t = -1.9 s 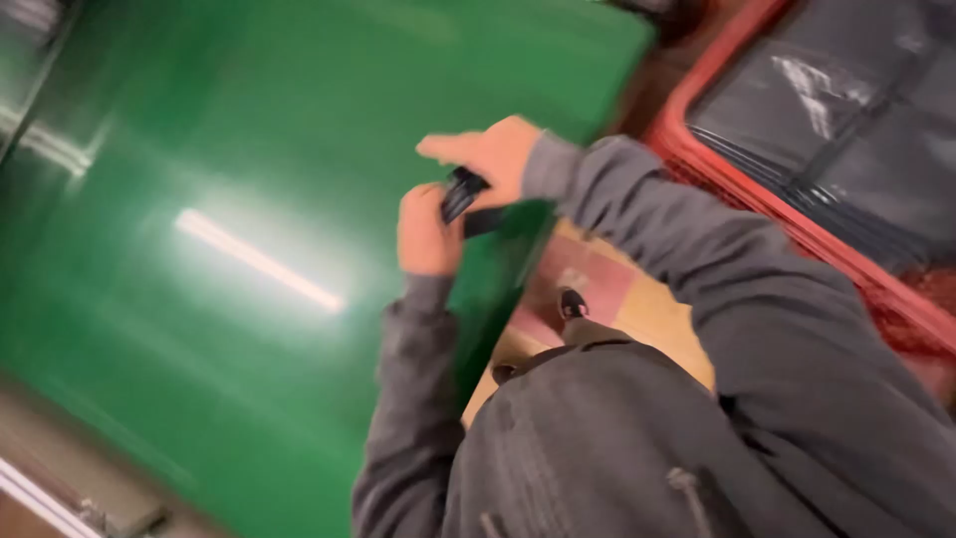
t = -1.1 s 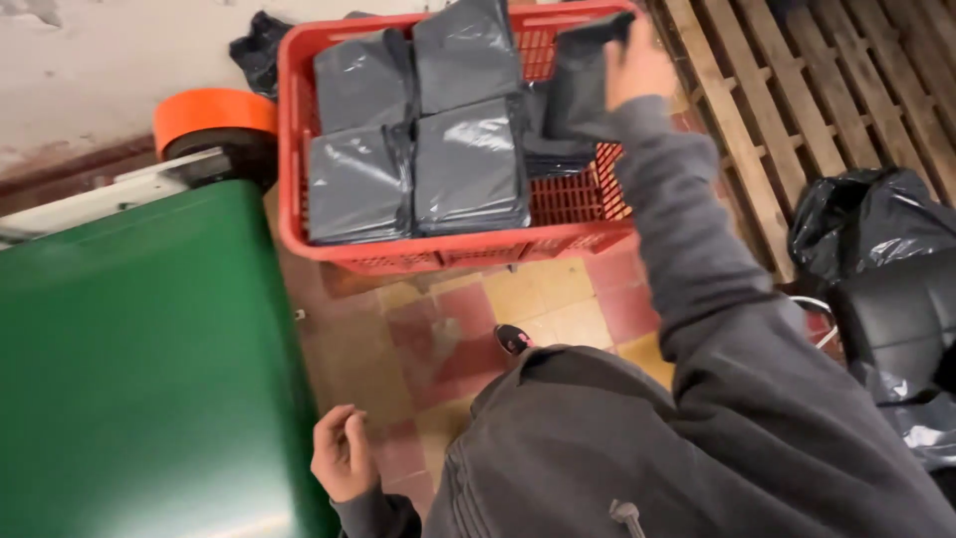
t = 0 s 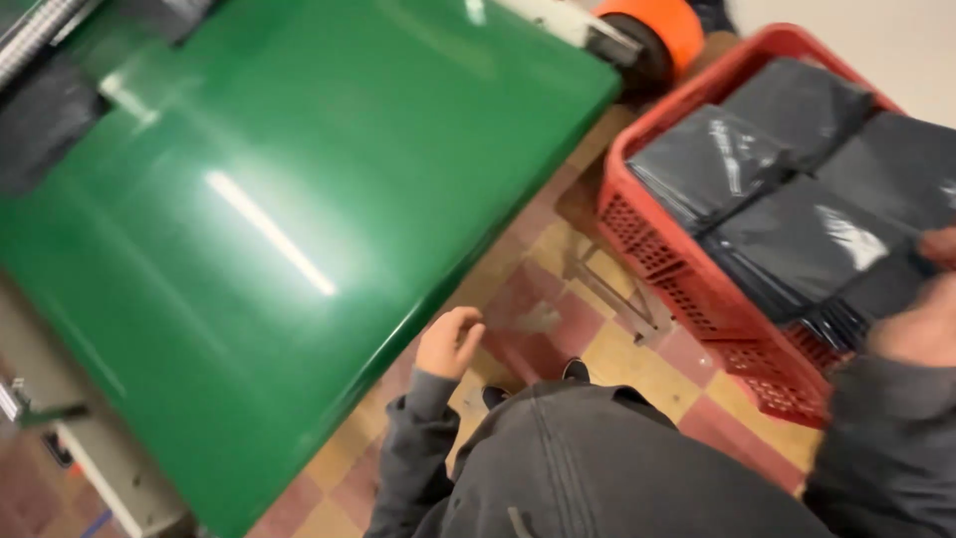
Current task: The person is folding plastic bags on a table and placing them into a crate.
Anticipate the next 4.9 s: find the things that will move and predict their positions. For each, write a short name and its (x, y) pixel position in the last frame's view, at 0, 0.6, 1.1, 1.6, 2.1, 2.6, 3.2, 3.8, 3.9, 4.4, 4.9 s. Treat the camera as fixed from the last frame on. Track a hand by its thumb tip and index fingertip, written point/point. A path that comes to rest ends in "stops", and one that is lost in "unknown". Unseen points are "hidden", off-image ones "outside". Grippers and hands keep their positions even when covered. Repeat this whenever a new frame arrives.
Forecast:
dark gray plastic bag: (176, 12) (176, 12) (176, 12) (439, 169) (417, 148) (406, 152) (412, 139) (447, 154) (450, 154) (482, 160) (478, 172)
left hand: (480, 332)/(478, 320) (481, 361)/(464, 330) (500, 329)/(489, 286) (508, 292)/(521, 266) (301, 164)/(314, 170) (320, 178)/(314, 183) (320, 167)/(374, 144) (417, 175)/(382, 156) (452, 165)/(423, 136) (472, 230)/(460, 222) (486, 263)/(471, 245)
right hand: (870, 261)/(918, 229) (557, 227)/(546, 231) (569, 216)/(557, 219) (602, 249)/(627, 193) (463, 66)/(453, 19) (414, 65)/(401, 26) (412, 61)/(398, 47) (476, 177)/(458, 128) (437, 182)/(420, 133) (497, 215)/(472, 153) (493, 255)/(463, 209)

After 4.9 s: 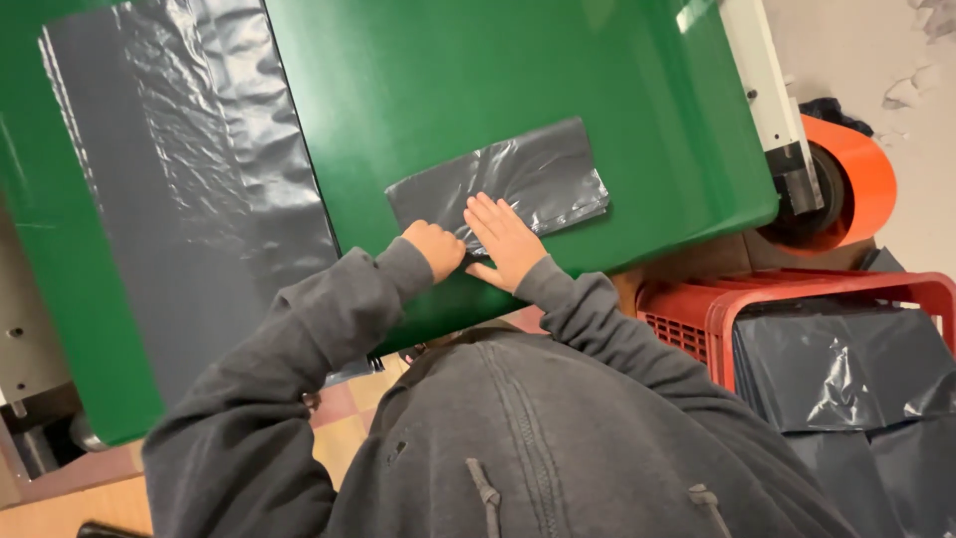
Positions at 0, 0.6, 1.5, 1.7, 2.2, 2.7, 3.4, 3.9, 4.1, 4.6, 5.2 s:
dark gray plastic bag: (500, 187) (545, 193) (513, 236) stops
dark gray plastic bag: (194, 187) (194, 187) (194, 187) (194, 187) (202, 228) (232, 199) (294, 187) (289, 181) (291, 213) (247, 215) (298, 247)
left hand: (451, 274)/(448, 248) (499, 185)/(481, 191) (258, 375)/(240, 377) (232, 371)/(178, 306) (168, 307)/(182, 292) (179, 282)/(183, 265) (217, 255)/(206, 260) (283, 226)/(276, 198) (169, 144)/(254, 165) (207, 274)/(167, 235) (279, 268)/(287, 264)
right hand: (463, 272)/(464, 212) (577, 216)/(572, 211) (471, 307)/(468, 287) (351, 357)/(336, 304) (327, 315)/(329, 293) (403, 276)/(407, 271) (374, 156)/(384, 118) (362, 141)/(374, 131) (345, 171)/(338, 157) (358, 236)/(348, 229) (310, 312)/(279, 298)

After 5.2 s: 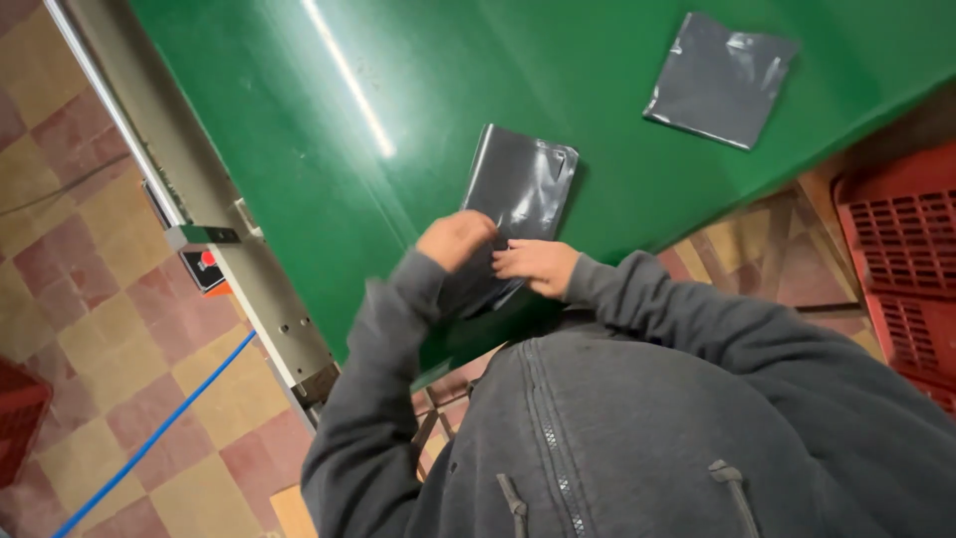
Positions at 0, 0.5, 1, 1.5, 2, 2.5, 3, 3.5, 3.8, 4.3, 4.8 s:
dark gray plastic bag: (721, 81) (721, 81) outside outside outside outside outside outside outside outside outside
dark gray plastic bag: (508, 209) (493, 171) (581, 15) (582, 14) (629, 19) outside outside outside outside outside outside
left hand: (486, 243)/(489, 238) (466, 161)/(439, 161) outside outside (624, 4)/outside (890, 177)/(930, 122) (910, 213)/(934, 198) (878, 217)/(889, 200) (881, 218)/(896, 203) (811, 231)/(819, 221) (726, 219)/(726, 204)
right hand: (526, 273)/(497, 270) (514, 178)/(516, 181) (629, 15)/outside outside outside outside outside outside outside outside outside

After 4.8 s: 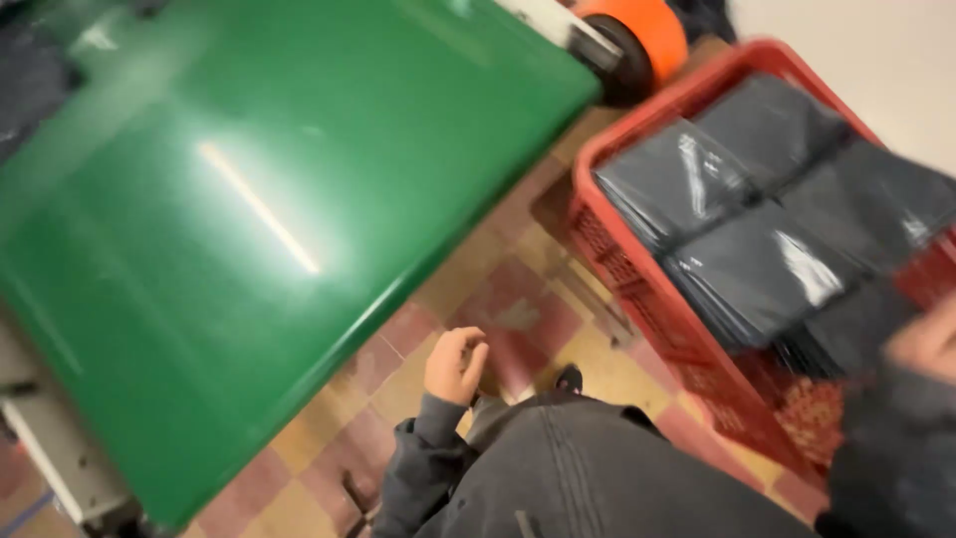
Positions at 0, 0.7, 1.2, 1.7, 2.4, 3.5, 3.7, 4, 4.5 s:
dark gray plastic bag: hidden (322, 176) (429, 226) (399, 240) (403, 227) (414, 254) (429, 235) (440, 231) (438, 252)
left hand: (484, 346)/(481, 331) (427, 413)/(396, 390) (467, 300)/(466, 286) (447, 326)/(450, 320) (323, 245)/(317, 252) (371, 268)/(335, 265) (438, 230)/(404, 204) (445, 297)/(401, 263) (444, 285)/(450, 288)
right hand: outside/(929, 292) (514, 261)/(517, 258) (535, 265)/(523, 252) (577, 220)/(572, 199) (418, 138)/(399, 103) (474, 245)/(464, 230) (415, 245)/(400, 205) (476, 193)/(469, 143) (480, 298)/(458, 286)

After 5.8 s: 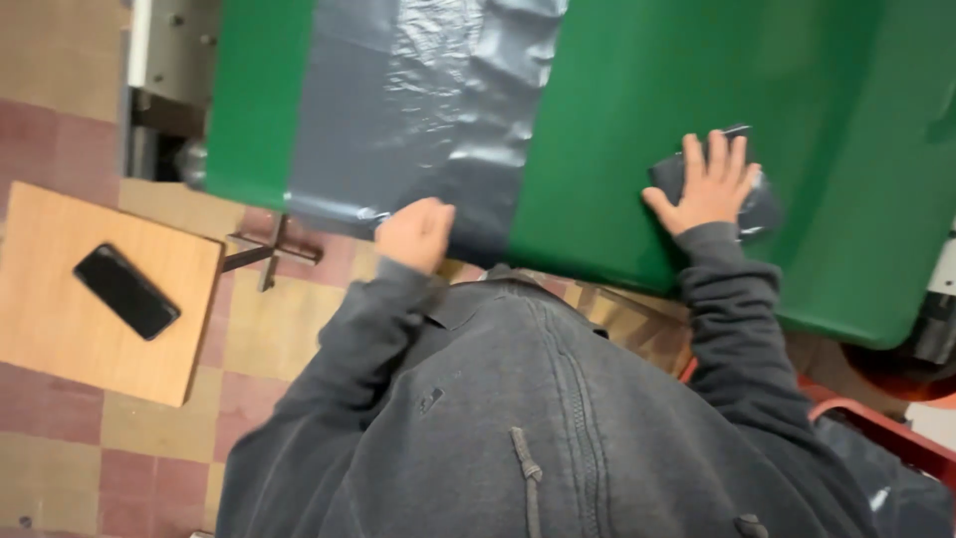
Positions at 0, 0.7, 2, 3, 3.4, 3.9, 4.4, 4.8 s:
dark gray plastic bag: (717, 191) (669, 205) (669, 205) (669, 205) (669, 205) (669, 205) (739, 218) (698, 203)
dark gray plastic bag: (421, 105) (425, 131) (462, 90) (427, 135) (437, 167) (454, 177) (684, 206) (662, 188)
left hand: (457, 212)/(445, 228) (294, 222)/(291, 229) (424, 21)/outside (351, 167)/(351, 142) (401, 170)/(397, 187) (436, 159)/(411, 141) (676, 176)/(658, 164) (677, 161)/(654, 148)
right hand: (641, 189)/(688, 137) (490, 278)/(500, 270) (549, 52)/(563, 29) (496, 181)/(486, 157) (417, 232)/(395, 210) (462, 207)/(468, 204) (729, 236)/(752, 237) (719, 209)/(734, 216)

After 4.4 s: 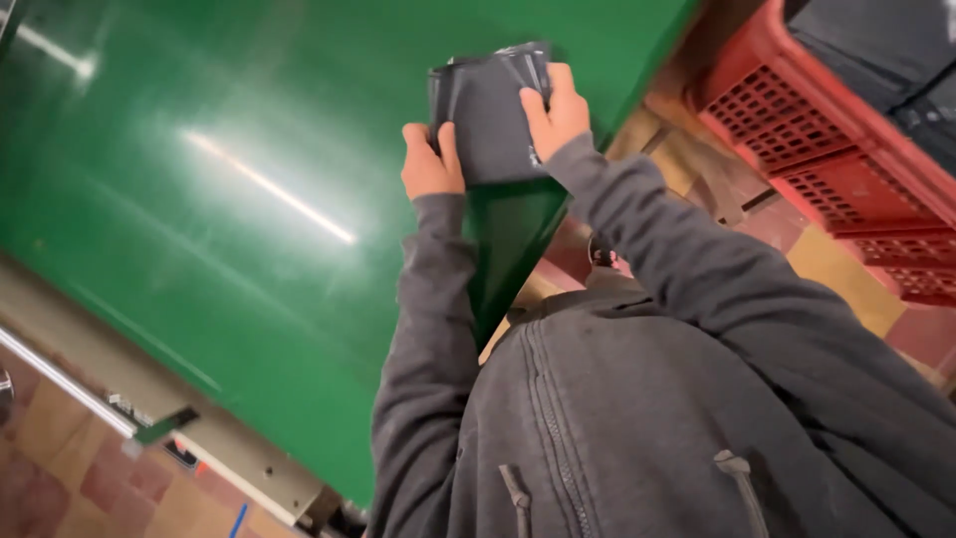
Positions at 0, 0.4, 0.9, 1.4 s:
dark gray plastic bag: (505, 93) (492, 105) (551, 138) outside
dark gray plastic bag: (490, 120) (480, 114) (541, 143) outside
left hand: (446, 133)/(431, 142) (446, 108)/(428, 124) (519, 138)/(508, 118) (765, 215)/(773, 172)
right hand: (526, 100)/(538, 76) (512, 79)/(525, 65) (542, 122)/(512, 63) outside

